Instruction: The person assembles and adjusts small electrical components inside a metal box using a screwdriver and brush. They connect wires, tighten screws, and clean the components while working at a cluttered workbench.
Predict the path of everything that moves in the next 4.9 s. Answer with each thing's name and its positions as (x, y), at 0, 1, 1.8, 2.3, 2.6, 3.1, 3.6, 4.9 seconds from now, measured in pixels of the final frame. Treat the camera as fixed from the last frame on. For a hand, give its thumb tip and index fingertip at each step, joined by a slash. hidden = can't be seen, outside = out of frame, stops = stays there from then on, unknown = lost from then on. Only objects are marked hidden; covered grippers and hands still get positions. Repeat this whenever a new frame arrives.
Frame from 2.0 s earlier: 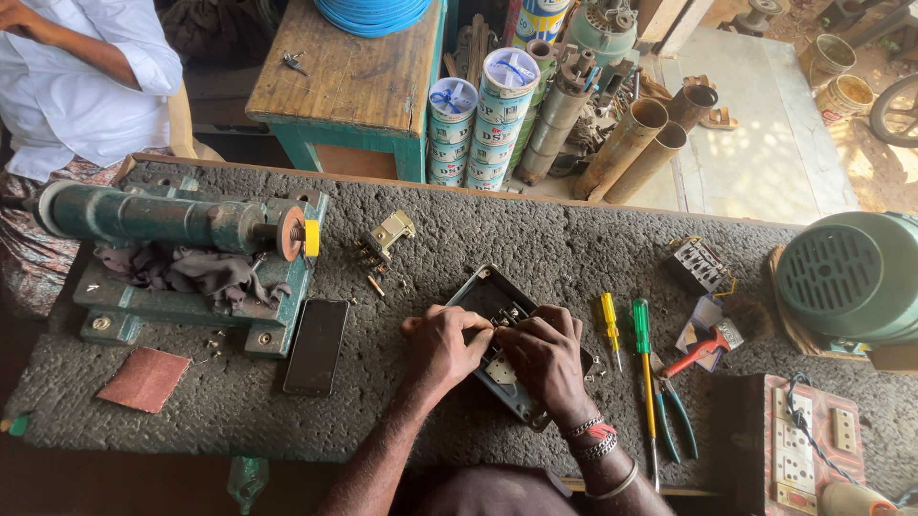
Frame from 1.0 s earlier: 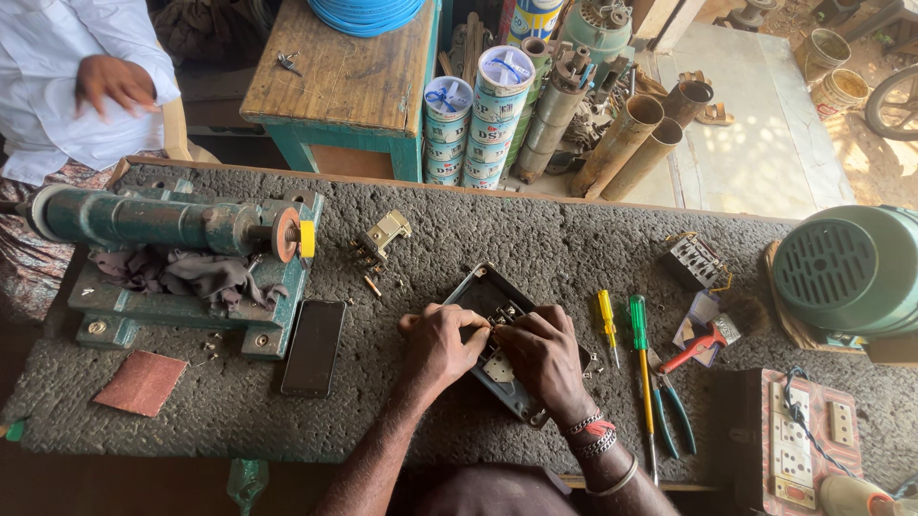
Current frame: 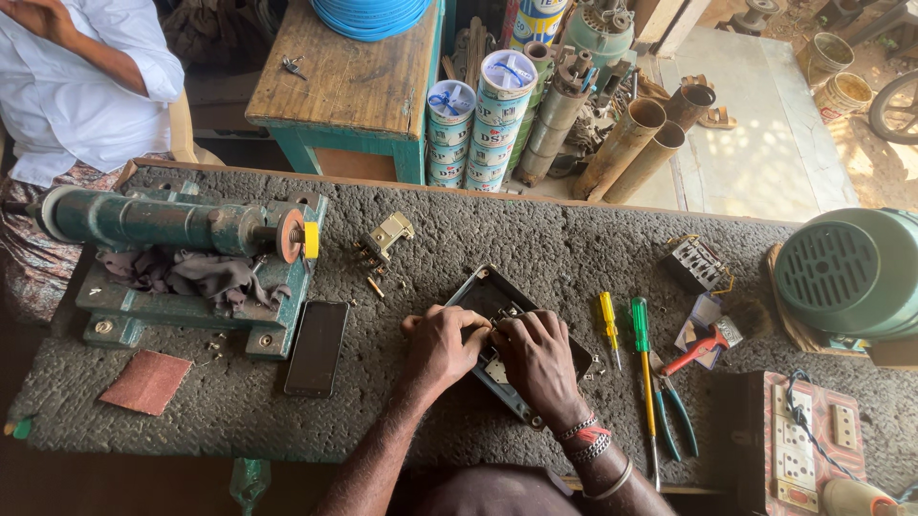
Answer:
left hand: (489, 335)/(486, 330) (487, 334)/(485, 331) (485, 335)/(483, 329) (485, 334)/(484, 329) (485, 334)/(484, 330) (486, 336)/(484, 331) (483, 334)/(479, 329) (499, 359)/(504, 355)
right hand: (497, 341)/(501, 325) (496, 344)/(493, 330) (498, 346)/(493, 335) (493, 340)/(495, 329) (494, 343)/(495, 328) (501, 347)/(495, 335) (517, 336)/(515, 324) (614, 376)/(622, 378)

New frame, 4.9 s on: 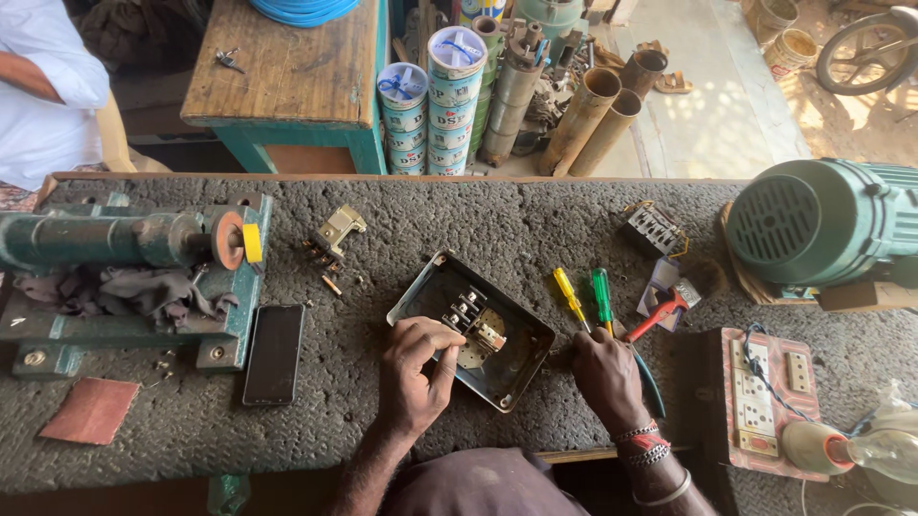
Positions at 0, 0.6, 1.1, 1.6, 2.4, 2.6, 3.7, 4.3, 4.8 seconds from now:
small metal contact piece: hidden hidden (512, 365) (470, 349) (466, 347) (467, 339) (466, 354) (461, 354) (458, 335)
left hand: (455, 343)/(459, 339) (458, 348)/(461, 345) (508, 377)/(505, 352) (470, 352)/(469, 339) (458, 346)/(458, 337) (454, 344)/(461, 336) (464, 359)/(464, 349) (458, 364)/(457, 352) (455, 343)/(457, 330)
right hand: (576, 348)/(583, 350) (588, 362)/(586, 361) (533, 356)/(531, 348) (482, 350)/(471, 342) (476, 357)/(468, 342) (484, 351)/(475, 344) (471, 362)/(471, 347) (468, 371)/(466, 356) (462, 347)/(463, 332)

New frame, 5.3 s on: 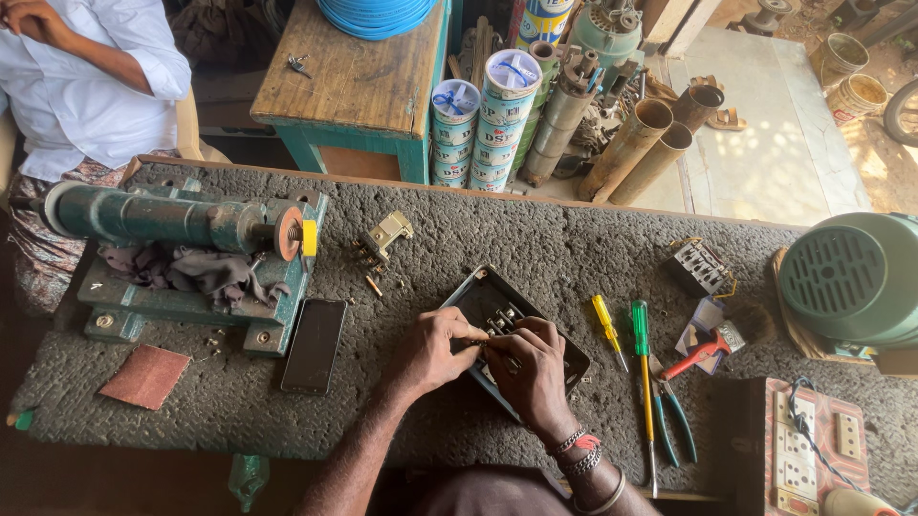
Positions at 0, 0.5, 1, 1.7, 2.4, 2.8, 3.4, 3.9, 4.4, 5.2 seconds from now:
left hand: (478, 351)/(484, 337) (474, 352)/(482, 333) (472, 352)/(478, 334) (466, 353)/(471, 319) stops

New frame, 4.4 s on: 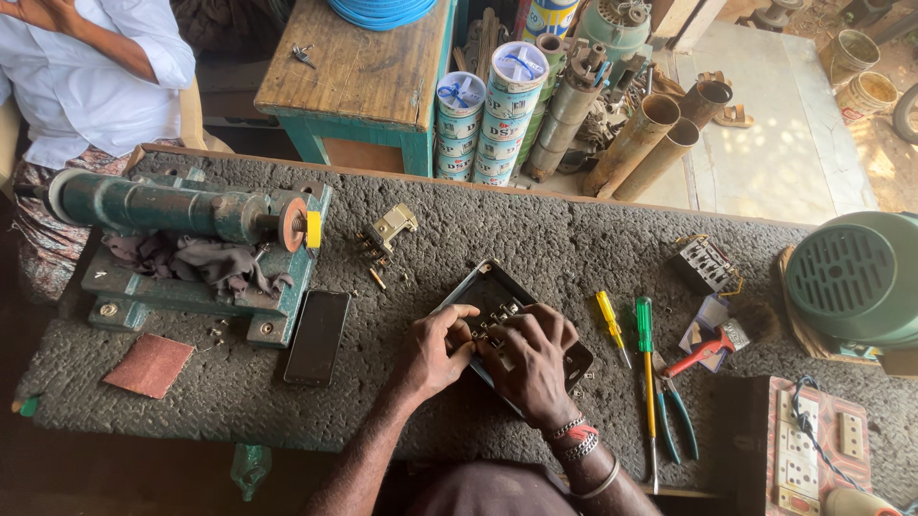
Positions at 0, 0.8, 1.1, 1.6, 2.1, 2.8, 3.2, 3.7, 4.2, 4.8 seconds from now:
small yellow screwdriver: (612, 325) (612, 325) (612, 325) (604, 307) (558, 320) (559, 317) (554, 319) (555, 318) (551, 328) (540, 323)
left hand: (469, 346)/(475, 312) (471, 346)/(475, 312) (467, 340)/(477, 317) (466, 338)/(475, 315) (463, 340)/(473, 317) (463, 339)/(473, 318) (463, 341)/(475, 320) (466, 341)/(476, 321) (467, 344)/(477, 323) (496, 302)/(499, 291)
right hand: (484, 348)/(491, 334) (485, 347)/(489, 334) (544, 313)/(552, 305) (601, 314)/(607, 290) (570, 323)/(593, 307) (566, 326)/(589, 311) (550, 323)/(579, 321) (551, 328)/(586, 323) (548, 329)/(565, 341) (552, 349)/(539, 321)

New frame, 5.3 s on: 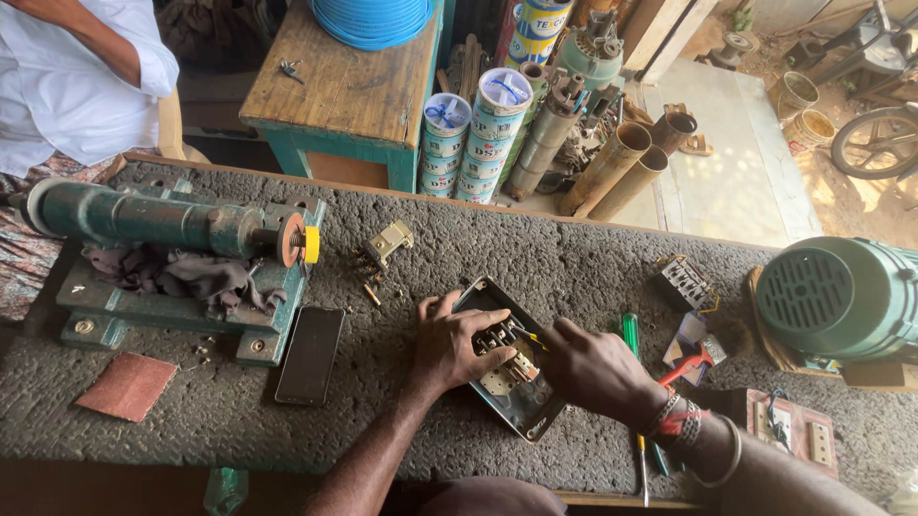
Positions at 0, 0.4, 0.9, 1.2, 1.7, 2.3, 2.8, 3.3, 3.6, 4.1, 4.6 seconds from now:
small yellow screwdriver: (534, 338) (537, 335) (531, 346) (531, 351) (526, 346) (526, 343) (535, 346) (535, 347) (525, 344) (526, 348) (522, 355)
left hand: (512, 356)/(501, 313) (510, 357)/(501, 314) (511, 353)/(498, 315) (513, 351)/(499, 315) (514, 351)/(500, 315) (511, 352)/(499, 315) (515, 354)/(494, 326) stops
right hand: (547, 366)/(544, 352) (557, 338)/(542, 329) (544, 364)/(538, 347) (540, 367)/(535, 346) (547, 364)/(539, 343) (539, 354)/(540, 348) (546, 370)/(530, 337) (546, 376)/(530, 339) (541, 347)/(538, 339) (539, 363)/(528, 338) (537, 368)/(532, 349)

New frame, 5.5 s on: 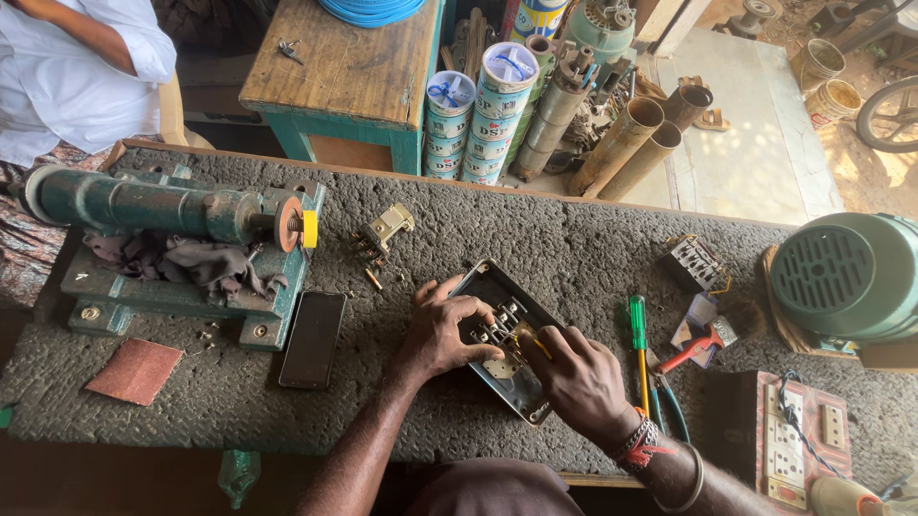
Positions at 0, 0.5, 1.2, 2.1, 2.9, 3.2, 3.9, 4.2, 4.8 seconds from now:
small yellow screwdriver: (528, 338) (516, 339) (518, 339) (603, 310) (589, 323) (587, 326) (597, 309) (602, 314) (595, 311)
left hand: (502, 358)/(484, 326) (502, 361)/(484, 324) (498, 368)/(489, 321) (498, 366)/(488, 321) (498, 367)/(488, 323) (499, 364)/(490, 320) (497, 362)/(479, 322) (497, 360)/(473, 300) (438, 317)/(422, 289)
right hand: (540, 358)/(524, 332) (529, 352)/(534, 338) (524, 344)/(526, 331) (599, 317)/(600, 296) (585, 327)/(586, 309) (584, 330)/(585, 312) (599, 317)/(602, 305) (600, 324)/(610, 306) (562, 338)/(560, 327)

